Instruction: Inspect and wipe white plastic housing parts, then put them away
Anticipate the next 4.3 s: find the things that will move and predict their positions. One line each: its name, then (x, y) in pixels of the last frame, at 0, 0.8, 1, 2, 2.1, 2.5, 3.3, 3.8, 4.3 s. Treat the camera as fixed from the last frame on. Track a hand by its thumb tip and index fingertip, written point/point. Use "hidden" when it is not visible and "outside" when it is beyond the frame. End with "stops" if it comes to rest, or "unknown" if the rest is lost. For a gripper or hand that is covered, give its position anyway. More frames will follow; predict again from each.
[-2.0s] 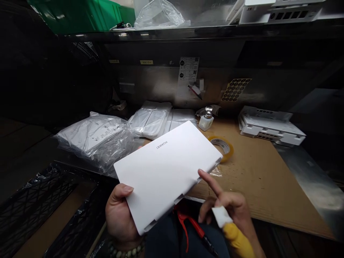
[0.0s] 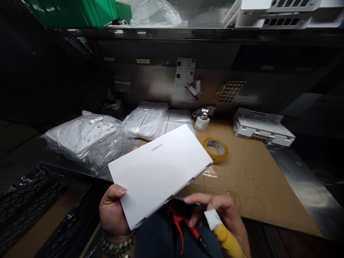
white plastic Huawei housing: (160, 173) (169, 186) (181, 189) (172, 179) (170, 174) (171, 173) (170, 170) (174, 172) (194, 163)
small white wipe: (213, 219) (241, 164) (246, 164) (274, 164) (245, 166) (187, 184) (200, 161) (234, 164) (217, 186)
right hand: (217, 220)/(210, 213) (240, 168)/(240, 160) (243, 169)/(245, 160) (266, 174)/(272, 166) (245, 176)/(250, 168) (199, 184)/(194, 181) (214, 165)/(208, 162) (245, 170)/(231, 170) (222, 191)/(217, 183)

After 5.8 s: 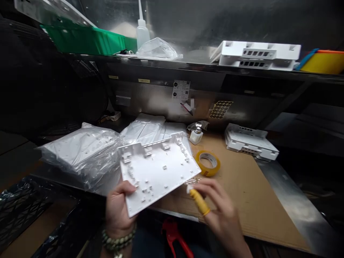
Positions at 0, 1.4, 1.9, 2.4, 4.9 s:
white plastic Huawei housing: (159, 172) hidden (164, 177) (182, 170) hidden
small white wipe: (190, 188) (210, 152) (214, 153) (193, 165) (207, 162)
right hand: (200, 198)/(192, 191) (223, 160)/(214, 154) (223, 162)/(221, 153) (203, 167)/(202, 160) unknown

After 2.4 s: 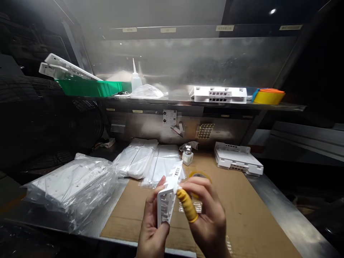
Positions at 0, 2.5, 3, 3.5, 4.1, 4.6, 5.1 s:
white plastic Huawei housing: (168, 196) hidden hidden (259, 226) (263, 230) (264, 232) (247, 226)
small white wipe: (177, 189) (199, 183) stops

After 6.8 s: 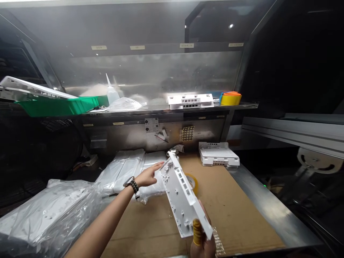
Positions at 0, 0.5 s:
white plastic Huawei housing: (180, 205) (188, 211)
clear plastic bag: (153, 181) (170, 193)
left hand: (153, 178)/(165, 165) (165, 189)/(180, 175)

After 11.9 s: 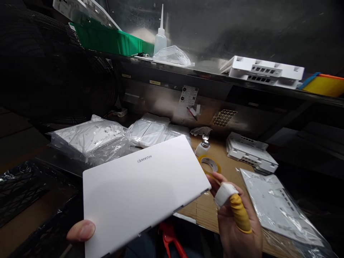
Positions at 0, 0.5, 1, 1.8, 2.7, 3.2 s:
white plastic Huawei housing: (144, 193) (143, 193) (155, 191) (161, 191) (155, 190) (162, 188)
small white wipe: (225, 193) (223, 203) (221, 198) (210, 194) (160, 198) (219, 186)
right hand: (229, 196)/(223, 183) (229, 206)/(221, 191) (228, 201)/(220, 189) (209, 197)/(210, 186) (165, 207)/(165, 202) (221, 183)/(216, 177)

